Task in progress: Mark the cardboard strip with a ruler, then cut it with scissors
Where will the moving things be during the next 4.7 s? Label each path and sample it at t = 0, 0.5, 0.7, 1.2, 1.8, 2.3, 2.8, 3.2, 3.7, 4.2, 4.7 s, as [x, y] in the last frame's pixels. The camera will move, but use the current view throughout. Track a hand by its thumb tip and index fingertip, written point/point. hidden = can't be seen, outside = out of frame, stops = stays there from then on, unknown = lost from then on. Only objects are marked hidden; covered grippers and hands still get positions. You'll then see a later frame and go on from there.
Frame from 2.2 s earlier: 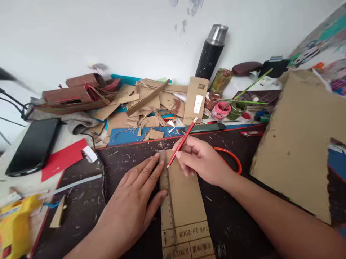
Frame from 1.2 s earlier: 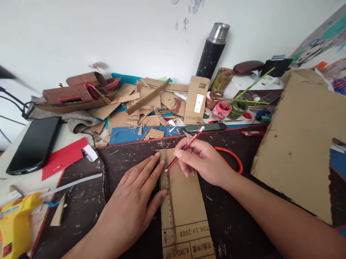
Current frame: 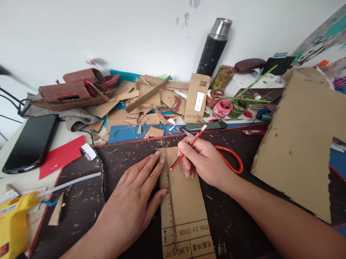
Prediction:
red pencil: [188, 147] [188, 148] [188, 148] [188, 148] [198, 139] [202, 137] [197, 139] [196, 141] [200, 138] [197, 140] [195, 140]
clear plastic ruler: [167, 201] [167, 202] [167, 202] [167, 202] [164, 188] [164, 199] [168, 196] [181, 192] [174, 198] [173, 194] [165, 190]
printed cardboard strip: [185, 204] [185, 204] [185, 204] [185, 204] [184, 204] [183, 207] [180, 204] [179, 207] [179, 207] [179, 205] [174, 201]
left hand: [163, 187]/[167, 160] [164, 187]/[168, 158] [163, 188]/[169, 159] [163, 187]/[168, 159] [182, 238]/[196, 208] [158, 215]/[179, 203] [162, 218]/[186, 206] [190, 231]/[203, 207] [196, 221]/[193, 193] [183, 216]/[191, 192] outside/[205, 220]
right hand: [176, 141]/[181, 156] [176, 141]/[182, 157] [175, 142]/[182, 158] [176, 141]/[182, 158] [188, 130]/[188, 145] [191, 129]/[189, 142] [188, 131]/[187, 144] [188, 131]/[187, 144] [194, 127]/[190, 141] [188, 131]/[186, 144] [186, 133]/[185, 145]

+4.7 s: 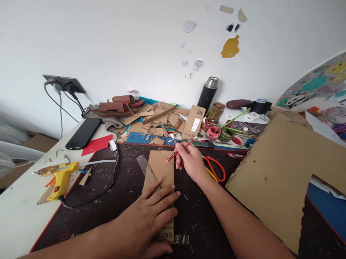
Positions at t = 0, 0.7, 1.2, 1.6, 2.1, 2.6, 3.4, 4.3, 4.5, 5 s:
clear plastic ruler: [154, 183] [163, 183] [165, 175] [164, 173] [163, 172] stops
left hand: [169, 251]/[179, 214] [162, 209]/[168, 188] [173, 204]/[172, 178] [170, 203]/[168, 178] [167, 202]/[169, 176] [167, 202]/[170, 175] [168, 201]/[169, 175] [168, 202]/[170, 175] [167, 200]/[169, 175] [170, 202]/[169, 175]

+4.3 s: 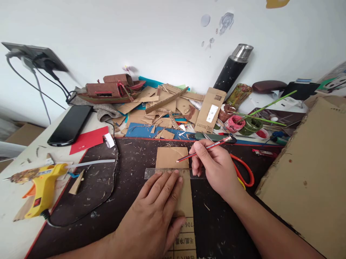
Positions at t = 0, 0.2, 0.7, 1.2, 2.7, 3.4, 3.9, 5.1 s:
red pencil: [204, 150] [203, 150] [200, 151] [187, 157] [180, 158] [197, 157] [205, 153] [191, 161]
left hand: [185, 214]/[185, 180] [183, 211]/[184, 180] [188, 216]/[184, 180] [187, 214]/[185, 180] [189, 217]/[184, 181] [179, 210]/[184, 179] [178, 209]/[185, 180] [182, 210]/[185, 180]
right hand: [193, 141]/[190, 155] [192, 141]/[190, 155] [189, 143]/[187, 157] [177, 150]/[176, 163] [168, 153]/[168, 166] [185, 151]/[186, 168] [192, 146]/[197, 161] [178, 157]/[177, 168]

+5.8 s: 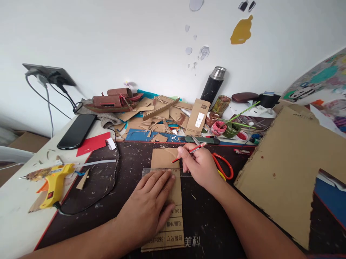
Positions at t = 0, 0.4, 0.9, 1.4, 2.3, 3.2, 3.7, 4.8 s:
red pencil: [190, 152] [198, 144] [197, 144] [194, 146] [191, 146] [195, 145] [191, 148] [196, 142]
clear plastic ruler: [170, 173] [169, 177] [166, 176] [168, 191] [163, 193] [173, 181] [175, 174] [175, 170]
left hand: [174, 200]/[177, 178] [169, 184]/[169, 174] [168, 180]/[166, 174] [170, 192]/[168, 189] [170, 198]/[175, 195] [184, 204]/[187, 185] [173, 205]/[172, 178] [171, 202]/[172, 175]
right hand: [178, 146]/[178, 159] [189, 137]/[186, 149] [188, 137]/[185, 149] [184, 138]/[182, 152] [184, 137]/[181, 151] [187, 135]/[183, 149] [182, 138]/[180, 153] [189, 133]/[188, 145]

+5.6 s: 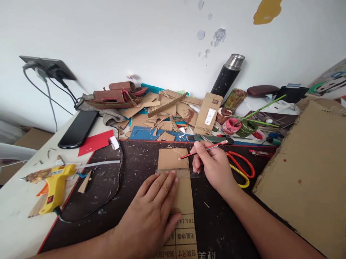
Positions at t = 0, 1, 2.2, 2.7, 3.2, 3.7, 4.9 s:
right hand: [194, 140]/[191, 154] [190, 143]/[187, 157] stops

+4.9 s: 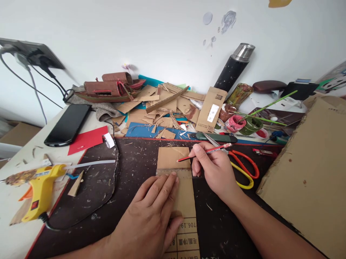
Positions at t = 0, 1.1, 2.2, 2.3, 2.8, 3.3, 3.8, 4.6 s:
red pencil: [204, 153] [197, 159] stops
right hand: [193, 144]/[191, 159] [185, 150]/[183, 165] stops

